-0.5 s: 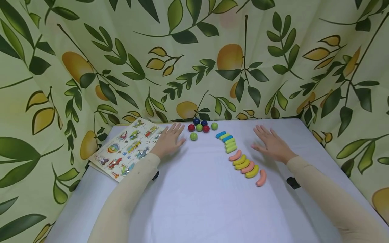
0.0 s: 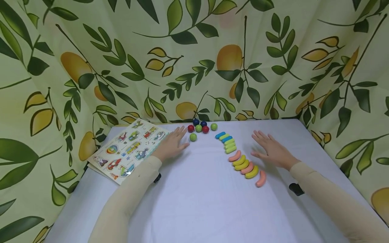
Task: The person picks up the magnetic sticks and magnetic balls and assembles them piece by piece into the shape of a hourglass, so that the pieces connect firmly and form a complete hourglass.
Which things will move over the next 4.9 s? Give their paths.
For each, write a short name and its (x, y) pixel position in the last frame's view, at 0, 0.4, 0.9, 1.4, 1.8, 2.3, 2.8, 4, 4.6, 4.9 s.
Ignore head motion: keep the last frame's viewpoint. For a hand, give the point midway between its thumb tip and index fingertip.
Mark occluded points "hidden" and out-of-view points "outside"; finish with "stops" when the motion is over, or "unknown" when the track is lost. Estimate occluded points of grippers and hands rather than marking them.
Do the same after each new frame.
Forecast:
green magnetic ball: (193, 137) (193, 137) (193, 137) (193, 137) (193, 137) (193, 137) (193, 138) (188, 151) stops
pink curved magnetic stick: (263, 179) (263, 179) (263, 179) (263, 179) (262, 180) (261, 179) (261, 179) (211, 152) (204, 153) (202, 154)
left hand: (189, 136) (190, 136) (191, 136) (193, 136) (195, 136) (195, 135) (196, 138) (190, 151) stops
right hand: (255, 146) (257, 151) (267, 159) (272, 172) (268, 177) (266, 178) (265, 178) (216, 147) (209, 148) (208, 149)

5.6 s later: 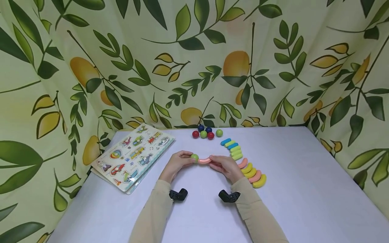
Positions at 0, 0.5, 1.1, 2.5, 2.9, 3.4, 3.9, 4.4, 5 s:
green magnetic ball: (194, 158) (194, 155) (193, 153) (190, 149) stops
pink curved magnetic stick: (205, 161) (203, 160) (202, 160) (197, 159) stops
red magnetic ball: (211, 136) (211, 136) (211, 136) (211, 136) (211, 136) (211, 135) (210, 137) (211, 152) (208, 158)
left hand: (196, 157) (196, 155) (196, 154) (191, 152) stops
right hand: (212, 158) (212, 159) (210, 161) (216, 136) (214, 134) (213, 135) (213, 137) (215, 153) (211, 158)

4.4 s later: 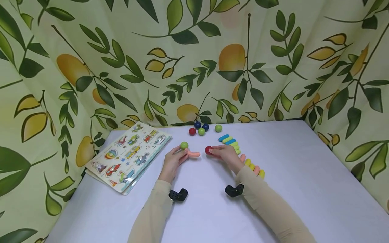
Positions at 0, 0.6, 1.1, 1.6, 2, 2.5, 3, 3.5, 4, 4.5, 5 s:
green magnetic ball: (184, 146) (186, 146) (189, 147) (189, 147) (191, 146) stops
red magnetic ball: (208, 150) (205, 156) (204, 157) (203, 157) (203, 161) stops
pink curved magnetic stick: (243, 158) (243, 158) (243, 158) (243, 158) (243, 158) (243, 158) (243, 158) (239, 162) (237, 162) (237, 161) (234, 157)
left hand: (185, 149) (187, 150) (190, 153) (194, 156) stops
right hand: (213, 150) (209, 156) (208, 158) (208, 158) (217, 151) (244, 146) (244, 154) (244, 158) (243, 161) (244, 162) (241, 158)

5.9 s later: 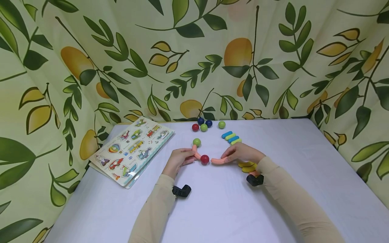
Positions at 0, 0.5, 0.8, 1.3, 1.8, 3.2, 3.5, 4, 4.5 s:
pink curved magnetic stick: (196, 153) (196, 153) (195, 154) (189, 151) stops
red magnetic ball: (205, 159) (205, 160) (204, 160) (196, 159) stops
pink curved magnetic stick: (219, 161) (216, 163) (216, 162) (209, 162) stops
green magnetic ball: (204, 128) (204, 128) (204, 128) (204, 128) (204, 128) (203, 129) (204, 133) (214, 141) (220, 147)
left hand: (196, 152) (196, 152) (196, 152) (190, 151) (190, 151) (189, 151) (189, 151) (188, 150) (197, 145)
right hand: (226, 161) (223, 161) (222, 160) (217, 158) (213, 134) (204, 130) (206, 133) (216, 140) (223, 146)

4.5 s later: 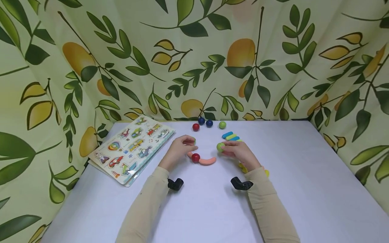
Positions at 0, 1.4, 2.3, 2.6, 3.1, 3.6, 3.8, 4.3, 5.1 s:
green magnetic ball: (221, 147) (220, 156) stops
yellow curved magnetic stick: (247, 165) (247, 165) (247, 165) (247, 165) (247, 165) (246, 164) (247, 163) (245, 163) (240, 156)
left hand: (198, 145) (212, 166) (191, 148) stops
right hand: (223, 146) (223, 155) (221, 155) (225, 153) (252, 155) (254, 159) (255, 157) (249, 156) (243, 149)

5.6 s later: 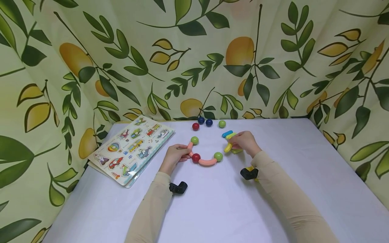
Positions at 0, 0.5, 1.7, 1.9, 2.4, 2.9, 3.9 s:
green magnetic ball: (194, 140) (194, 140) (194, 145) (194, 145) (201, 145) (203, 147) (208, 143)
pink curved magnetic stick: (190, 150) (190, 150) (189, 153) (188, 154) (193, 153) (195, 154) (198, 147)
yellow curved magnetic stick: (229, 147) (226, 149) (218, 149) (218, 149) (215, 148) (214, 149) (217, 147)
right hand: (233, 141) (229, 144) (220, 149) (220, 149) (219, 149) (218, 149) (222, 150)

